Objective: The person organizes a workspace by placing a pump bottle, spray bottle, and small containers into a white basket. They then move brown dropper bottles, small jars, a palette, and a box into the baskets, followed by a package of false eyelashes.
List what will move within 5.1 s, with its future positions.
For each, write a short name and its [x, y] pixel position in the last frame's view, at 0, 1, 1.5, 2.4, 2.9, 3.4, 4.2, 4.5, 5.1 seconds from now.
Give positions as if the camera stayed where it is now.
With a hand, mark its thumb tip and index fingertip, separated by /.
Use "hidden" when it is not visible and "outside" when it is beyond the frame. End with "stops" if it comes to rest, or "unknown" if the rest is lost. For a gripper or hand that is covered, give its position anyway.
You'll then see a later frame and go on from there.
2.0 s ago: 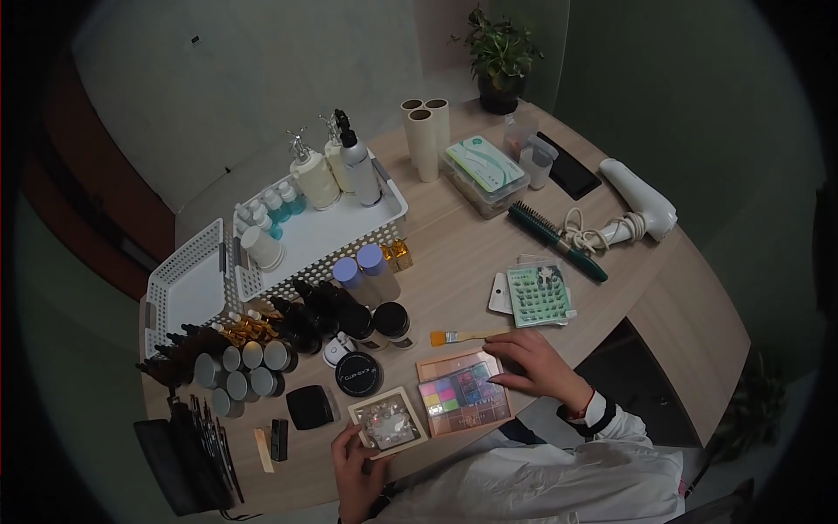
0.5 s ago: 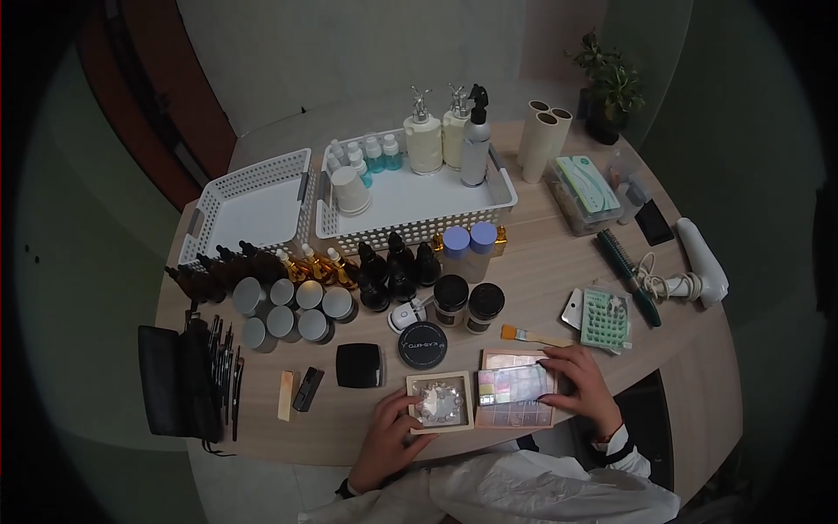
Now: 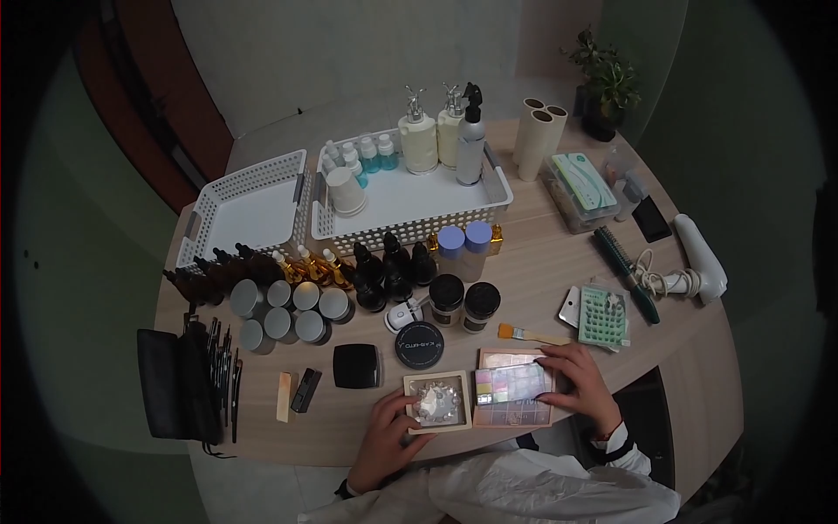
clear plastic box with green and white top: [579, 190] [577, 185] [588, 187] [582, 170] [393, 153] [405, 169] [404, 186] [408, 189] [410, 193]
right hand: [540, 399]/[543, 361] [570, 213]/[604, 174] [604, 190]/[599, 186] [636, 201]/[601, 165] [437, 169]/[423, 117] [437, 180]/[423, 141] [447, 201]/[406, 159] [451, 208]/[413, 167] [425, 217]/[400, 168]

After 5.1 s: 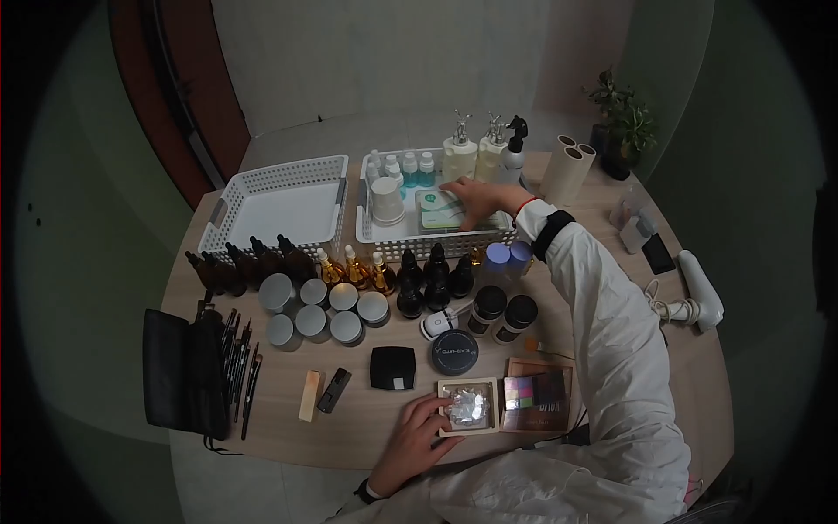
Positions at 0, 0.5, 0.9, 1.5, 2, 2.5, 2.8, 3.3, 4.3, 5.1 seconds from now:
clear plastic box with green and white top: [450, 211] [469, 210] [480, 211] [480, 216] [485, 215] [491, 212] stops
small clear container with white contents: [636, 233] [636, 233] [636, 233] [636, 233] [636, 233] [636, 233] [636, 233] [636, 233] [633, 233] [598, 234]
right hand: [465, 234]/[443, 186] [486, 233]/[462, 187] [499, 233]/[468, 189] [445, 224]/[431, 199] [451, 235]/[445, 215] [535, 230]/[533, 217] [534, 235]/[533, 225] [530, 233]/[531, 224] [626, 213]/[639, 210] [605, 243]/[603, 214]

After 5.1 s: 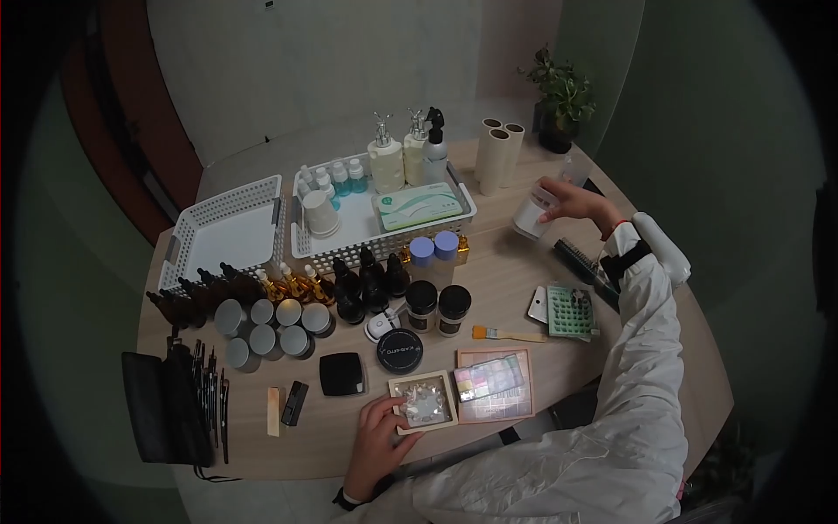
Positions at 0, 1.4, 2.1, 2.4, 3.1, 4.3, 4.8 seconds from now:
small clear container with white contents: [534, 212] [319, 237] stops
translucent container with colorful clips: [575, 170] [575, 170] [575, 170] [575, 170] [546, 169] [339, 197] [354, 217]
right hand: [542, 220]/[537, 191] [319, 254]/[313, 227] [520, 107]/[514, 107] [591, 164]/[583, 140] [569, 169]/[572, 160] [347, 201]/[351, 188] [381, 242]/[387, 233]

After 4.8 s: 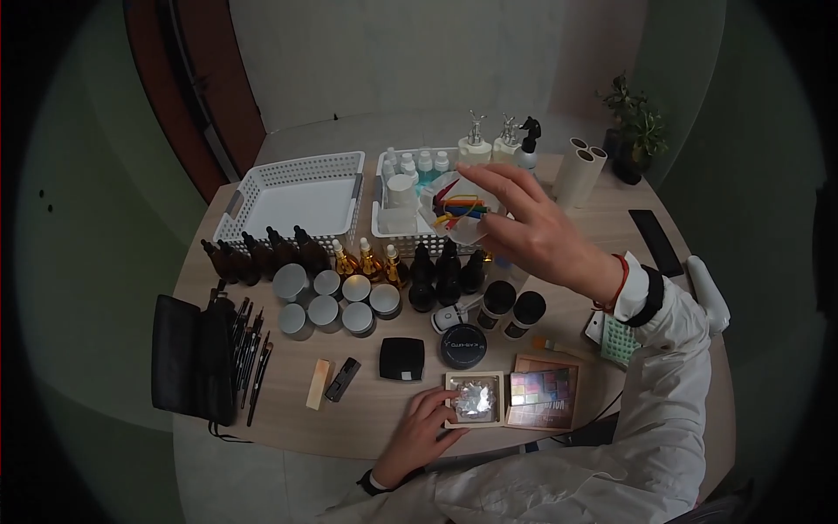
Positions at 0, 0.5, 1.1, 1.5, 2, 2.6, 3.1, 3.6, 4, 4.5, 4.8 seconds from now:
translucent container with colorful clips: [463, 207] [497, 252] [584, 282] [567, 299] [559, 313] stops
cluster of three cream tubes: [579, 172] [579, 172] [579, 172] [579, 172] [579, 172] [579, 172] [579, 172] [578, 172] [581, 172] [598, 123] [464, 153]
left hand: [466, 430]/[453, 421] [459, 434]/[449, 414] [451, 439]/[443, 423] [452, 438]/[445, 424] [471, 432]/[464, 411] [471, 430]/[465, 408] [469, 430]/[462, 408] stops
right hand: [492, 236]/[504, 228] [553, 290]/[567, 281] [602, 295]/[613, 288] [583, 306]/[594, 298] [577, 332]/[588, 311] [590, 327]/[596, 299] [601, 145]/[598, 127] [581, 154]/[581, 144] [590, 151]/[590, 144] [627, 96]/[616, 89] [482, 116]/[473, 108]

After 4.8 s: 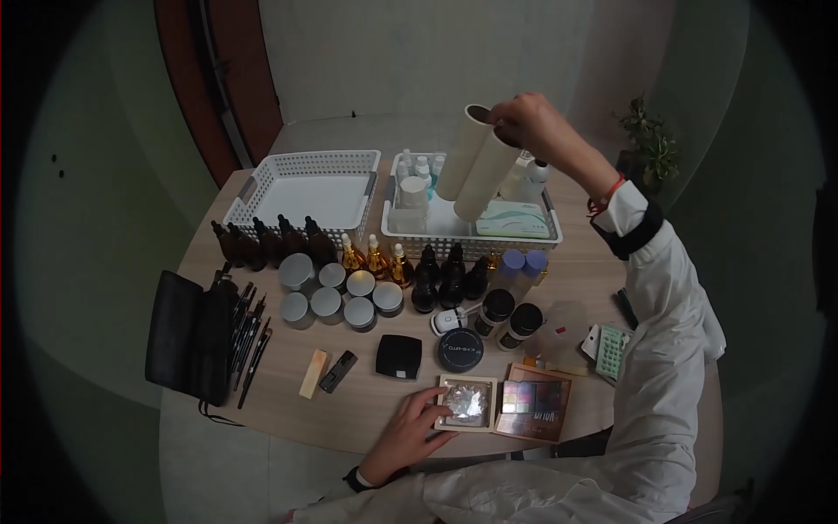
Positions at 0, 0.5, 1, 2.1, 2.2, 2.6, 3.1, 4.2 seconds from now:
cluster of three cream tubes: [479, 162] [449, 183] [448, 186] [446, 201] [446, 201] [445, 202] [452, 195] [452, 195]
right hand: [500, 128]/[491, 119] [458, 153]/[451, 148] [452, 160]/[447, 153] [444, 190]/[443, 179] [444, 191]/[444, 180] [446, 191]/[446, 179] [575, 208]/[574, 197] [548, 210]/[552, 219]

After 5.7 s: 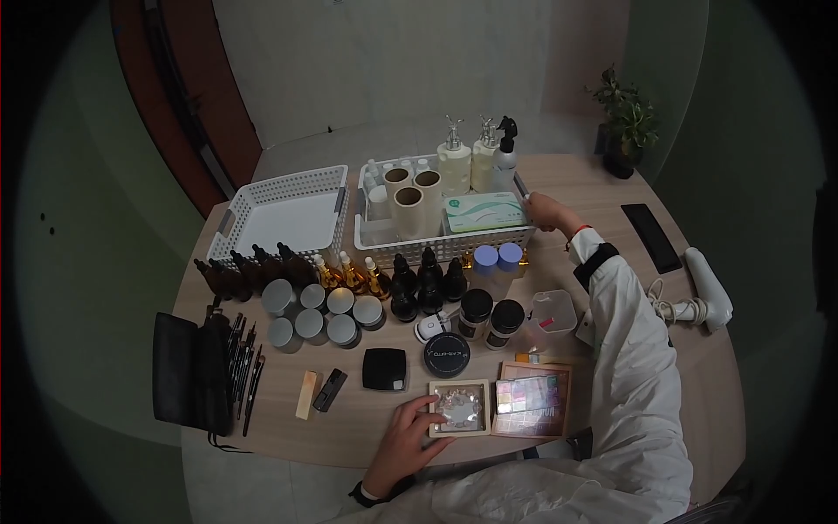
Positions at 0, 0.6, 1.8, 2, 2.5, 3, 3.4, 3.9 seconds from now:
white perforated basket: [444, 214] [454, 202] [493, 187] [494, 187] [517, 187] [522, 188] [531, 189] [553, 191]
right hand: [521, 200]/[533, 217] [535, 205]/[542, 214] [564, 193]/[565, 201] [563, 197]/[563, 201] [571, 210]/[568, 211] [577, 233]/[582, 217] [570, 236]/[579, 226] [578, 233]/[580, 229]

